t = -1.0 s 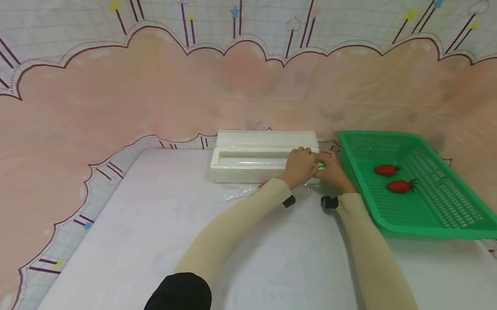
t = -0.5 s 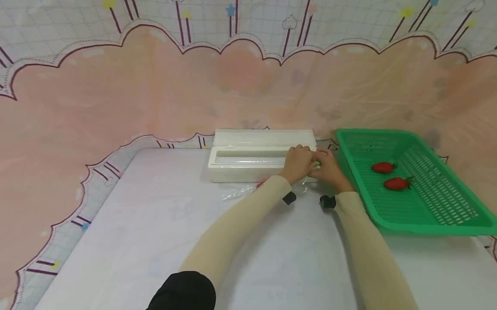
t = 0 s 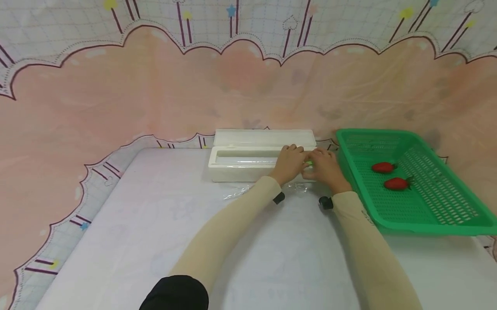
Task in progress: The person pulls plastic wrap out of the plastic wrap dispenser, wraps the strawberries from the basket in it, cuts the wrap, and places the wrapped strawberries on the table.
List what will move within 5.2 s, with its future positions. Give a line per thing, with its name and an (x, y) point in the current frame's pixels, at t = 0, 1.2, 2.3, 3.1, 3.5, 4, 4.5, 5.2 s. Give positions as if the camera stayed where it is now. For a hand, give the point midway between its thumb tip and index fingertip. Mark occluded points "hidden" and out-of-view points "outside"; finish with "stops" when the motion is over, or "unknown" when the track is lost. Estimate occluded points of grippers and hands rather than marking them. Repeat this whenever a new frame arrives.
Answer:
red strawberry: (265, 187) (265, 187) (265, 187) (265, 187) (265, 187) (268, 189) (268, 193) (271, 225)
green slide cutter: (308, 164) (272, 164) (221, 163) (214, 163) stops
clear plastic wrap sheet: (248, 189) (248, 189) (248, 189) (248, 189) (248, 189) (268, 188) (268, 192) (270, 213)
left hand: (303, 161) (265, 163) (214, 165) (191, 172) (220, 174) (256, 189) (257, 192) (258, 224)
right hand: (298, 166) (298, 166) (298, 166) (299, 165) (300, 161) (274, 188) (271, 193) (272, 225)

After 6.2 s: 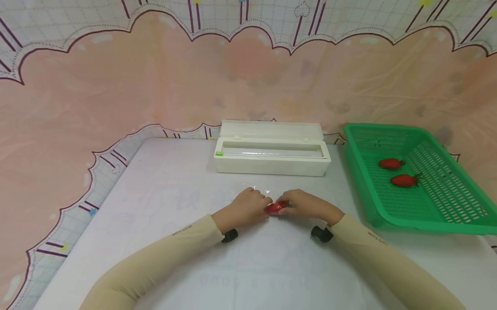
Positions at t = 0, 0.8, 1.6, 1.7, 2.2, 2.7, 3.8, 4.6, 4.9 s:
left hand: (263, 211) (265, 204) (265, 207) (265, 207) (262, 204) (262, 200) (263, 198) (259, 201) (260, 201)
right hand: (272, 211) (276, 207) (274, 209) (273, 209) (272, 205) (271, 200) stops

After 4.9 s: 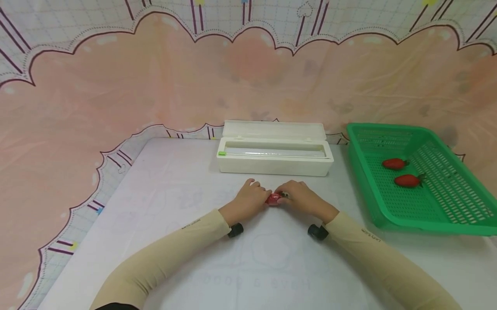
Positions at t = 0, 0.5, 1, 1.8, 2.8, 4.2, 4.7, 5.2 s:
left hand: (263, 200) (259, 202) (261, 203) (267, 198) (265, 190) (262, 193) stops
right hand: (271, 198) (287, 202) (278, 211) (277, 199) (274, 193) (275, 196) (272, 199) (265, 197)

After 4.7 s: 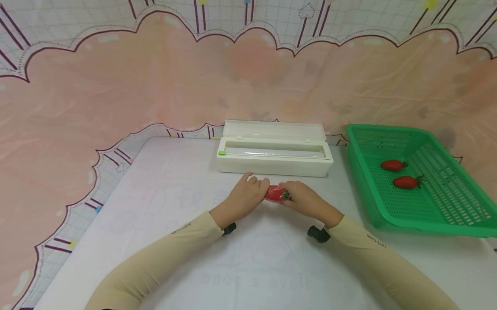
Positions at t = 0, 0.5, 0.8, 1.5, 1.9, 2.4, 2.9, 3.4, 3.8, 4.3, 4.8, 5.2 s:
red strawberry: (275, 193) (270, 192) (264, 189) (233, 183) (218, 184) (204, 180) (192, 173) (185, 175) (177, 173) (177, 177) stops
clear plastic wrap sheet: (275, 193) (270, 192) (264, 189) (233, 183) (218, 184) (204, 180) (192, 173) (185, 175) (177, 173) (177, 177) stops
left hand: (258, 189) (259, 192) (249, 192) (222, 187) (207, 189) (195, 184) (180, 178) (174, 178) (168, 176) (169, 181) stops
right hand: (271, 199) (264, 197) (258, 190) (229, 184) (216, 184) (203, 179) (191, 174) (185, 174) (178, 172) (180, 177) (183, 177) (185, 174)

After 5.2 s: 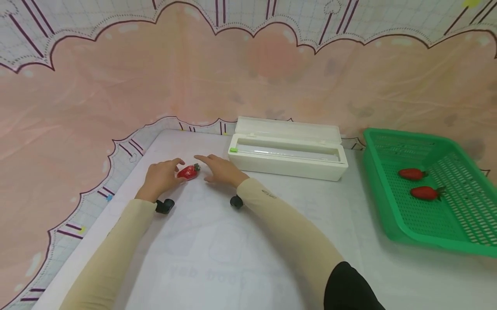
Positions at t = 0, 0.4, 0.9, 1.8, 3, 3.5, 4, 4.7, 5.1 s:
left hand: (180, 173) (182, 171) (181, 168) (182, 169) (248, 162) (253, 158) (253, 157) (258, 152) (258, 151)
right hand: (195, 169) (193, 174) (191, 174) (192, 169) (272, 159) (306, 164) (306, 165) (305, 158) (310, 153)

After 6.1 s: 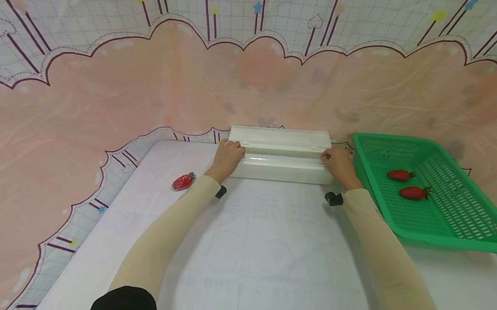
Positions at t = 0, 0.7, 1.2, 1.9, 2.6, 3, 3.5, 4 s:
clear plastic wrap sheet: (283, 158) (283, 159) (283, 157) (282, 155) (283, 151) (284, 149) (285, 144) (286, 141)
left hand: (239, 155) (232, 152) (229, 150) (227, 145) (226, 139) (226, 135) (225, 126) (224, 120)
right hand: (317, 157) (321, 156) (323, 155) (328, 150) (331, 145) (334, 139) (340, 131) (343, 124)

